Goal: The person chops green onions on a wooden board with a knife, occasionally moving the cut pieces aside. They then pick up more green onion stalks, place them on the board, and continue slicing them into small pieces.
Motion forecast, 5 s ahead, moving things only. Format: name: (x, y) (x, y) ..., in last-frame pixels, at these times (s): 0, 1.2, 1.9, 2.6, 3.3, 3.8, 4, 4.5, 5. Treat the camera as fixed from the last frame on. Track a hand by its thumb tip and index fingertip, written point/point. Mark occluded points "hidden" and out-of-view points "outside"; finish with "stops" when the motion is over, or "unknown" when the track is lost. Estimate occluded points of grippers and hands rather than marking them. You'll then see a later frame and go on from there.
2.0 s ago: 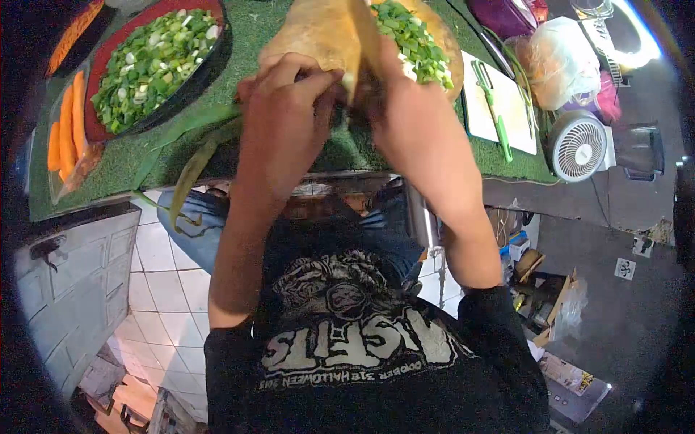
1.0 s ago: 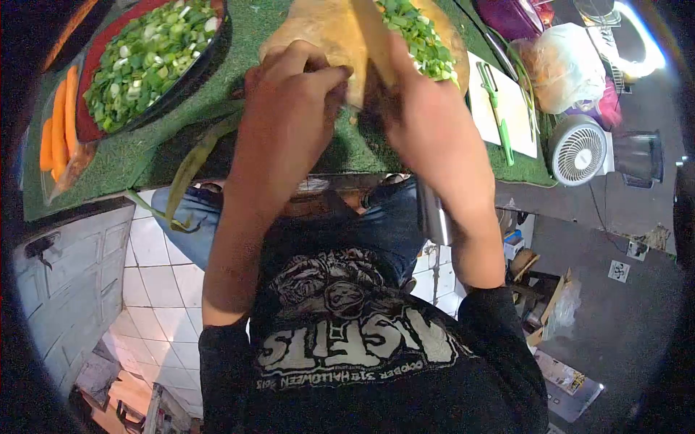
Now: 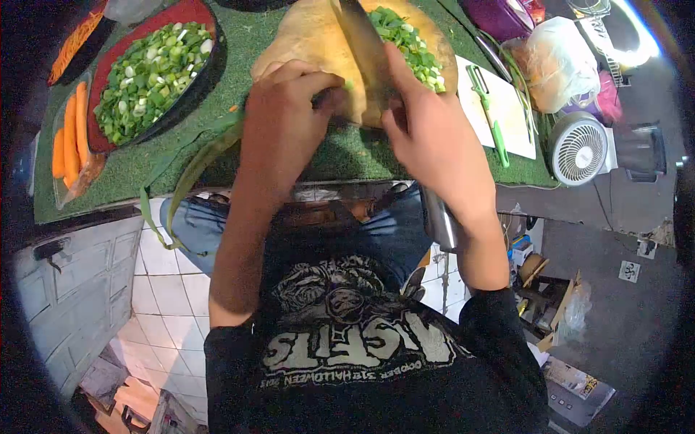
large kitchen knife: (367, 52) (353, 56) (341, 68) (342, 69) (349, 66) (333, 78) (330, 66) (326, 67) (373, 58)
green onion stalk with long leaves: (226, 133) (226, 143) (228, 147) (221, 150) (217, 150) (221, 150) (219, 151) (215, 156) (200, 144)
left hand: (334, 97)/(333, 82) (333, 100)/(334, 84) (331, 97)/(325, 87) (323, 102)/(316, 91) (320, 101)/(317, 88) (321, 103)/(319, 91) (319, 107)/(318, 91) (317, 105)/(309, 91) (297, 88)/(318, 61)
right hand: (391, 116)/(390, 48) (374, 123)/(371, 54) (387, 161)/(369, 78) (384, 157)/(367, 74) (385, 144)/(370, 64) (384, 183)/(366, 100) (364, 147)/(348, 68) (369, 160)/(353, 78) (392, 122)/(393, 58)

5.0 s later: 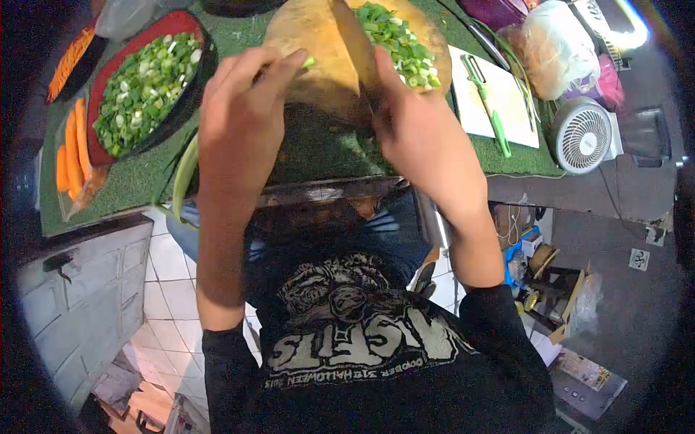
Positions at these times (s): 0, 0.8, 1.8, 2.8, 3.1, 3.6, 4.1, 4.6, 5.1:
large kitchen knife: (359, 54) (347, 64) (331, 46) (329, 57) (314, 40) (313, 59) (337, 44) (314, 49) (355, 53)
green onion stalk with long leaves: (193, 152) (226, 127) (221, 139) (217, 143) (219, 142) (213, 144) (219, 144) (222, 144) (206, 162)
left hand: (284, 90)/(303, 62) (325, 86)/(319, 71) (322, 88)/(314, 73) (316, 87)/(309, 74) (316, 92)/(310, 77) (307, 94)/(307, 73) (323, 89)/(309, 72) (321, 88)/(314, 75) (309, 99)/(313, 83)
right hand: (383, 117)/(379, 52) (387, 162)/(372, 86) (358, 116)/(348, 53) (367, 150)/(364, 64) (340, 131)/(335, 57) (355, 141)/(346, 66) (370, 128)/(367, 51) (343, 126)/(347, 65) (376, 116)/(377, 53)

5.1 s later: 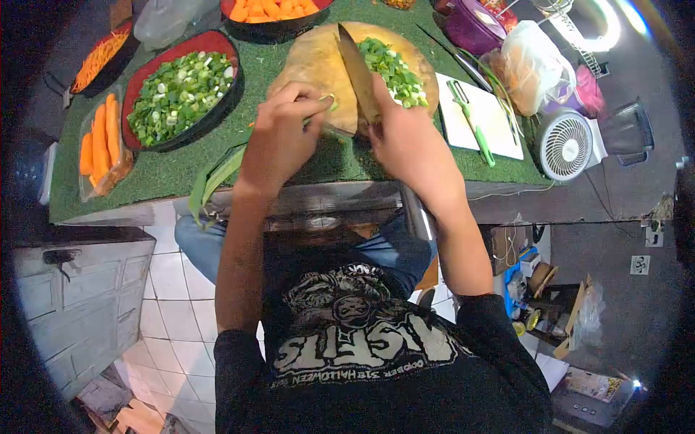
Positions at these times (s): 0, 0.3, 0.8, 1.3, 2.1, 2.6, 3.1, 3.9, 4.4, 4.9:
large kitchen knife: (359, 78) (335, 84) (327, 75) (336, 81) (362, 74) (342, 87) (326, 73) (369, 69) (365, 81) (368, 85)
green onion stalk with long leaves: (233, 161) (238, 158) (235, 160) (241, 155) (249, 158) (241, 164) (243, 161) (261, 141) stops
left hand: (322, 114)/(326, 102) (321, 114)/(323, 101) (320, 110)/(317, 101) (332, 107)/(319, 87) (325, 105)/(316, 96) (327, 108)/(321, 100) (319, 113)/(320, 104) (352, 100)/(347, 96) (352, 98)/(345, 95) (346, 101)/(343, 92)
right hand: (375, 129)/(376, 78) (367, 146)/(362, 90) (350, 134)/(347, 80) (366, 144)/(357, 89) (381, 137)/(378, 115) (381, 155)/(368, 101) (358, 138)/(346, 83) (396, 118)/(388, 69) (399, 145)/(392, 90) (399, 144)/(388, 94)

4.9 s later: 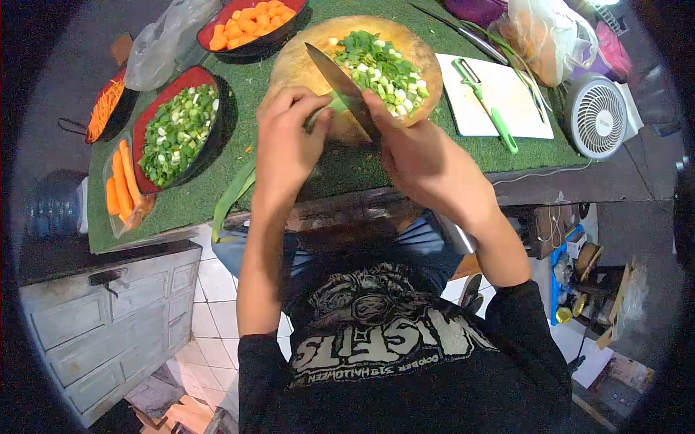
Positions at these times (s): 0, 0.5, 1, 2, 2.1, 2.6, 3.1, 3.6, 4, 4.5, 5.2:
large kitchen knife: (345, 91) (341, 97) (332, 87) (325, 92) (328, 93) (328, 104) (350, 90) (330, 99) (328, 73) (327, 106) (344, 77)
green onion stalk with long leaves: (249, 173) (251, 168) (251, 169) (251, 173) (246, 178) (242, 183) (245, 179) (246, 180) (241, 186) stops
left hand: (330, 111)/(326, 102) (325, 109)/(323, 103) (323, 115)/(321, 106) (323, 111)/(321, 103) (320, 112)/(321, 102) (320, 113)/(317, 107) (326, 113)/(320, 104) (324, 112)/(320, 109) (319, 116)/(317, 108) (317, 115)/(313, 109) (309, 121)/(307, 111)
right hand: (393, 148)/(368, 96) (393, 179)/(373, 105) (374, 151)/(358, 84) (368, 164)/(345, 105) (376, 162)/(356, 107) (369, 168)/(350, 115) (376, 139)/(376, 96) (375, 166)/(364, 111) (358, 132)/(353, 95) (380, 190)/(371, 120) (367, 130)/(364, 75)

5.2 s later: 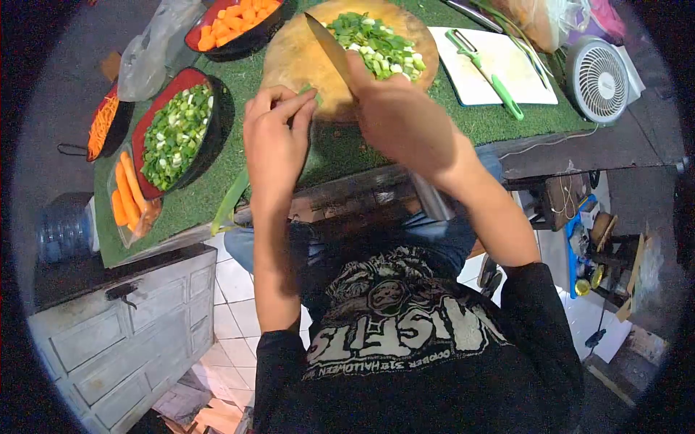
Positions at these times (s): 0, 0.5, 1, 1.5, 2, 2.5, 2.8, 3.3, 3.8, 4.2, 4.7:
large kitchen knife: (336, 56) (324, 84) (304, 67) (322, 84) (292, 70) (304, 92) (293, 77) (312, 78) (305, 85) (320, 74) (289, 72)
left hand: (305, 105)/(302, 96) (314, 101)/(311, 96) (309, 104)/(309, 96) (311, 102)/(309, 95) (306, 109)/(303, 99) (299, 116)/(300, 102) (299, 118)/(300, 101) (306, 106)/(307, 95) (303, 104)/(302, 95) (300, 109)/(301, 96) (301, 110)/(300, 98)
right hand: (365, 107)/(356, 52) (375, 151)/(351, 91) (339, 122)/(328, 83) (367, 135)/(347, 77) (324, 128)/(291, 70) (364, 154)/(346, 95) (347, 142)/(327, 102) (355, 132)/(338, 91) (357, 149)/(333, 92) (372, 126)/(346, 78) (329, 125)/(320, 79)

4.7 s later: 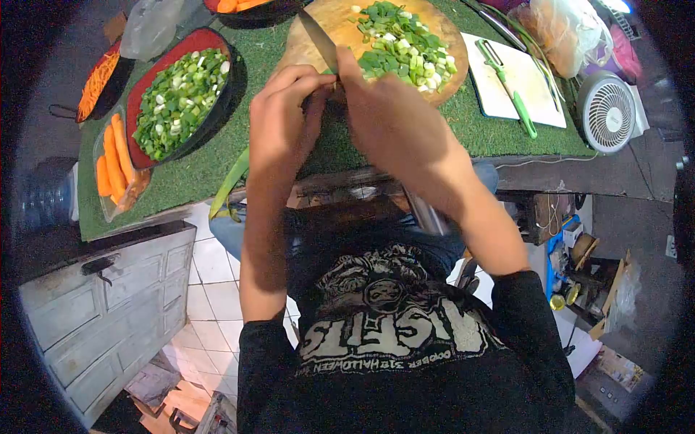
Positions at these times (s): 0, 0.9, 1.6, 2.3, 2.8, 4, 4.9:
large kitchen knife: (325, 48) (323, 57) (306, 56) (363, 59) (330, 52) (355, 64) (337, 73)
green onion stalk with long leaves: (242, 163) (237, 168) (231, 175) (230, 160) (236, 149) (230, 156) (233, 131)
left hand: (327, 91)/(329, 78) (321, 96)/(318, 85) (313, 103)/(316, 89) (331, 85)/(333, 71) (321, 82)/(326, 71) (320, 87)/(323, 77) (322, 86)/(325, 72)
right hand: (359, 112)/(355, 62) (359, 125)/(352, 66) (333, 125)/(337, 73) (406, 118)/(389, 55) (371, 128)/(361, 77) (382, 128)/(378, 67) (390, 154)/(379, 91)

